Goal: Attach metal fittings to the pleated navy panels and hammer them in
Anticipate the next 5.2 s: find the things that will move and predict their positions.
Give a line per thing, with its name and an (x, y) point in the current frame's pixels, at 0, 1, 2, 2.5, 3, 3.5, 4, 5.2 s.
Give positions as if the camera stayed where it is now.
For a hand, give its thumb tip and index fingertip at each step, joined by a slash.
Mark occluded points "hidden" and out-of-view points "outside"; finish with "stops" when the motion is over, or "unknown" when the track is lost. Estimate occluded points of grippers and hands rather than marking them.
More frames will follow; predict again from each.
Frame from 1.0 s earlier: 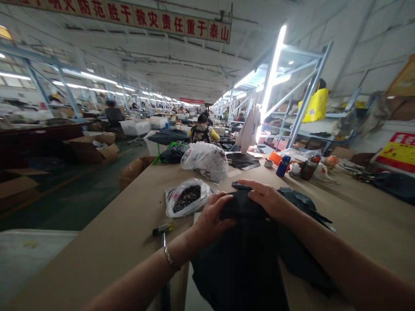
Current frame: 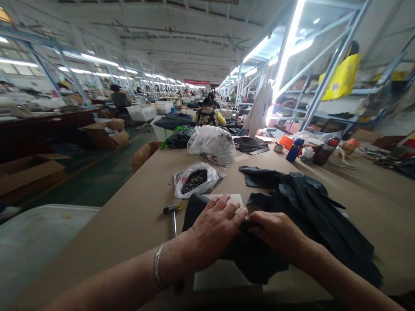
navy panel with brass fittings: (240, 246) (223, 205) stops
navy panel with brass fittings: (318, 216) (313, 220) (304, 184) (309, 240) (262, 256) outside (244, 228) (216, 262)
left hand: (236, 227)/(246, 214) (223, 241)/(221, 221) (249, 208)/(250, 202) (276, 221)/(272, 213) (243, 204)/(241, 209) (246, 255)/(244, 257) (232, 226)/(234, 208) (206, 224)/(202, 227)
right hand: (251, 229)/(253, 230) (295, 197)/(302, 183) (349, 173)/(330, 167) unknown

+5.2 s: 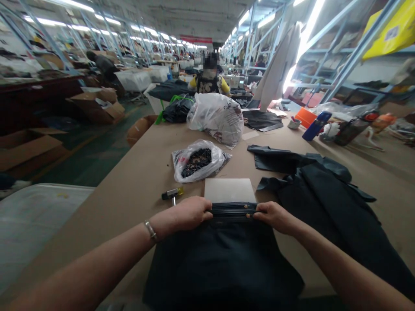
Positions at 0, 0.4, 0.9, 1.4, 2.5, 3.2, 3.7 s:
navy panel with brass fittings: (224, 259) (222, 253) (227, 195) stops
navy panel with brass fittings: (337, 220) (337, 220) (337, 220) (310, 214) (299, 224) (308, 241) (214, 253)
left hand: (212, 217)/(207, 219) (213, 209)/(207, 211) (231, 229)/(240, 216) (232, 219)/(238, 206) (233, 218)/(239, 206) (279, 254)/(292, 233) (209, 205)/(203, 211)
right hand: (253, 215)/(259, 220) (252, 207)/(258, 215) (285, 199)/(281, 191) (359, 203)/(354, 203) (335, 213)/(337, 208) (368, 281)/(356, 268) (253, 202)/(258, 209)

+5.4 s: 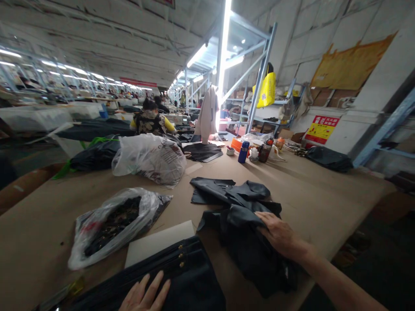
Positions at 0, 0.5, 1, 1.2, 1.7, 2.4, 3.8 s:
navy panel with brass fittings: (250, 220) (248, 206) (255, 182) (239, 231) (236, 233) (196, 227) outside
right hand: (259, 224)/(254, 213) (252, 195)/(247, 190) (264, 189)/(262, 191) (252, 254)/(244, 251) (244, 251)/(231, 247) (197, 257)/(206, 232) (187, 268)/(195, 273)

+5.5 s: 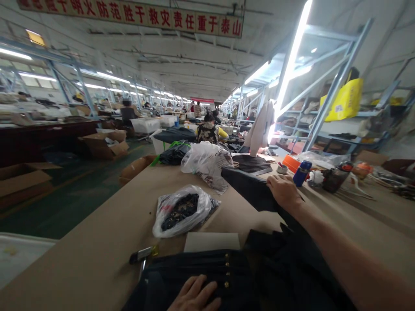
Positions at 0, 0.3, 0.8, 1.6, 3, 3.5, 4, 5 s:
navy panel with brass fittings: (256, 190) (224, 226) hidden outside (211, 299) stops
navy panel with brass fittings: hidden hidden (321, 275) (321, 275) (341, 217) (296, 296) (280, 289) outside
right hand: (268, 184)/(269, 185) (264, 205)/(264, 209) outside (234, 289)/(240, 297) (388, 200)/(361, 198) unknown

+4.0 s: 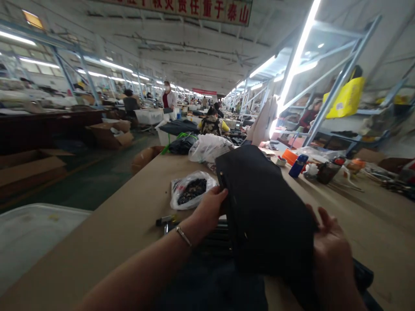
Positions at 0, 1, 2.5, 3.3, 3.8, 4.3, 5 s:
navy panel with brass fittings: (269, 212) outside (217, 258) stops
navy panel with brass fittings: (305, 247) (305, 247) (316, 203) (238, 215) (230, 257) (242, 230) outside
left hand: (231, 191)/(233, 189) (215, 256)/(208, 258) (216, 270)/(227, 266) (256, 222)/(256, 220) unknown
right hand: (323, 215)/(314, 202) (237, 253)/(242, 262) (343, 202)/(336, 204) (249, 252)/(243, 224) (259, 237)/(248, 229) (286, 213)/(278, 215) (248, 269)/(252, 279)

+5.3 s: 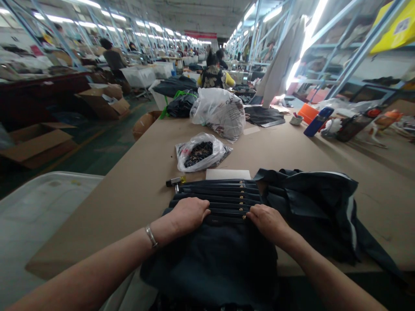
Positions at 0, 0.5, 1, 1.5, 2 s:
navy panel with brass fittings: (220, 181) (220, 181) (215, 171) (218, 169) (218, 169)
navy panel with brass fittings: (220, 186) (220, 186) (215, 175) (218, 173) (218, 173)
navy panel with brass fittings: (214, 259) (239, 236) stops
left hand: (209, 211)/(204, 212) (225, 240)/(230, 223) (217, 220)/(227, 209) (220, 215)/(227, 203) (221, 220)/(229, 206)
right hand: (248, 212)/(253, 219) (248, 191)/(247, 186) (242, 171)/(243, 173) (349, 179)/(344, 176) (363, 191)/(369, 186)

